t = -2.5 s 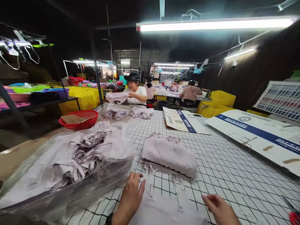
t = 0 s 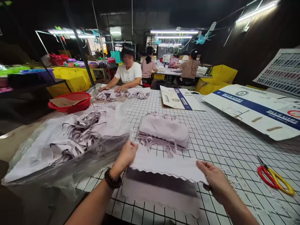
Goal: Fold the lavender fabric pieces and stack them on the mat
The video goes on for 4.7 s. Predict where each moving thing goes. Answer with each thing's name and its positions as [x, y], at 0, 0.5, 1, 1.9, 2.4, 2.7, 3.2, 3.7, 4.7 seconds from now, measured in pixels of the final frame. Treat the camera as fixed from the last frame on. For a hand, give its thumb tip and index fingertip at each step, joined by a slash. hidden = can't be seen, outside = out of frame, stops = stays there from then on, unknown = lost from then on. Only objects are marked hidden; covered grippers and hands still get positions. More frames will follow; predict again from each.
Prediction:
lavender scalloped camisole: [167, 166] [159, 183] [158, 185] [158, 183] [158, 183] [158, 183] [158, 183] hidden hidden
lavender scalloped camisole: [164, 129] [164, 129] [164, 129] [165, 129] [164, 128] [165, 128] [167, 152] [163, 178] [161, 180]
left hand: [137, 145]/[135, 147] [129, 164]/[128, 166] [131, 162]/[127, 166] [145, 126]/[142, 124] [144, 124]/[140, 120] [145, 123]/[143, 126] [141, 140]/[140, 144] [130, 168]/[128, 173] [145, 155]/[144, 153]
right hand: [194, 161]/[196, 165] [190, 184]/[193, 192] [187, 175]/[192, 184] [186, 139]/[187, 140] [182, 137]/[186, 139] [182, 136]/[186, 138] [193, 152]/[196, 155] [195, 185]/[199, 191] [192, 151]/[193, 154]

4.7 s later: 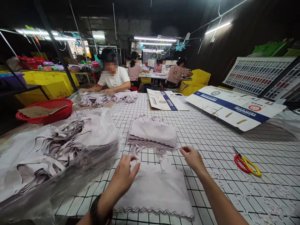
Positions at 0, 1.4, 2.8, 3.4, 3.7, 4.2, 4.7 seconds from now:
lavender scalloped camisole: [153, 131] [154, 132] [156, 129] [151, 182] [152, 187] [151, 191] [152, 189]
left hand: [135, 161]/[134, 159] [134, 127]/[131, 125] [135, 123]/[135, 125] [120, 171]/[119, 176] [119, 179]/[118, 184] [119, 181]/[117, 185] [119, 181]/[115, 178]
right hand: [180, 150]/[181, 152] [174, 135]/[176, 136] [176, 132]/[179, 136] [180, 177]/[184, 185] [183, 183]/[186, 192] [183, 186]/[189, 194] [184, 181]/[190, 190]

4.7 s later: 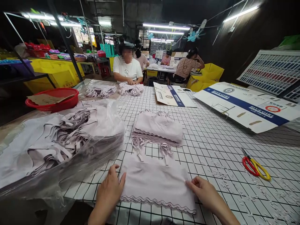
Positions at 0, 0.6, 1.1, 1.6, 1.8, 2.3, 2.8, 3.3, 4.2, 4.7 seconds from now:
lavender scalloped camisole: [158, 126] [159, 125] [159, 126] [161, 128] [159, 155] [155, 177] [154, 182] [151, 179] stops
lavender scalloped camisole: hidden hidden hidden hidden [158, 126] [158, 126] [158, 126] [160, 125] [160, 122] [157, 170]
left hand: [123, 172]/[119, 169] [138, 123]/[136, 120] [140, 122]/[140, 122] [139, 120]/[138, 122] [133, 141]/[131, 144] [121, 173]/[119, 179] [123, 175]/[119, 172] [140, 122]/[138, 121] [139, 117]/[139, 120] [133, 159]/[126, 165]
right hand: [187, 178]/[194, 186] [178, 134]/[181, 135] [178, 135]/[179, 136] [186, 134]/[187, 136] [188, 153]/[191, 157] [189, 185]/[193, 191] [187, 186]/[194, 191] [179, 135]/[181, 136] [181, 127]/[182, 129] [187, 169]/[194, 178]

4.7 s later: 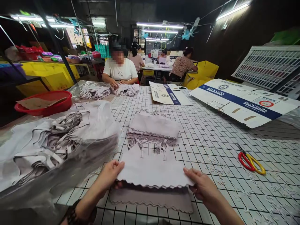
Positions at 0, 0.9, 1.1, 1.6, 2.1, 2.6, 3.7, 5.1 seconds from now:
lavender scalloped camisole: [153, 171] [151, 186] [152, 186] [150, 179] [150, 179] [150, 179] hidden hidden
lavender scalloped camisole: [154, 126] [154, 126] [154, 126] [156, 125] [156, 124] [158, 123] [147, 194] [138, 168]
left hand: [128, 160]/[122, 167] [118, 179]/[114, 187] [119, 174]/[114, 173] [136, 123]/[134, 122] [137, 124]/[133, 120] [138, 120]/[137, 122] [117, 179]/[113, 186] [136, 136]/[139, 134]
right hand: [183, 168]/[191, 177] [184, 193]/[193, 207] [187, 183]/[194, 193] [175, 131]/[178, 132] [176, 131]/[178, 132] [177, 130]/[181, 132] [184, 195]/[187, 201] [179, 133]/[181, 135]

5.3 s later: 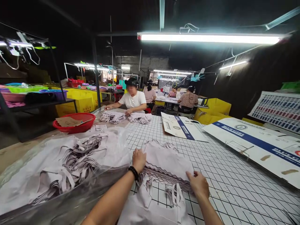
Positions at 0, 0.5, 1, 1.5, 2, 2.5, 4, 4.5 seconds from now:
lavender scalloped camisole: [166, 162] [168, 159] [167, 162] outside outside outside stops
left hand: [145, 153]/[143, 151] [147, 152]/[144, 153] [146, 153]/[143, 157] [124, 219]/outside outside [148, 161]/[146, 156] [147, 149]/[145, 152] [145, 147]/[143, 153]

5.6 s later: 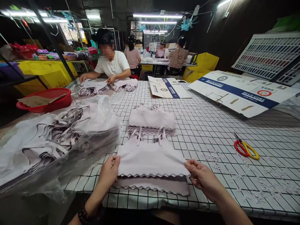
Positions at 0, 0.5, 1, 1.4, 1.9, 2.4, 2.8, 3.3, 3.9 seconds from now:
lavender scalloped camisole: [151, 161] [150, 170] [149, 167] stops
lavender scalloped camisole: [152, 118] [152, 118] [152, 118] [152, 118] [153, 118] [153, 119] [153, 120] [156, 118] [151, 160]
left hand: [120, 157]/[120, 162] [120, 162]/[117, 168] [129, 148]/[128, 145] [133, 119]/[131, 117] [133, 119]/[133, 118] [133, 119]/[131, 115] [133, 119]/[133, 119] [132, 113]/[132, 115] [123, 153]/[118, 159]
right hand: [183, 163]/[187, 167] [182, 176]/[187, 182] [184, 150]/[186, 155] [173, 123]/[174, 124] [172, 124]/[173, 124] [171, 123]/[172, 124] [172, 123]/[172, 124] [176, 117]/[178, 119] [181, 163]/[185, 170]

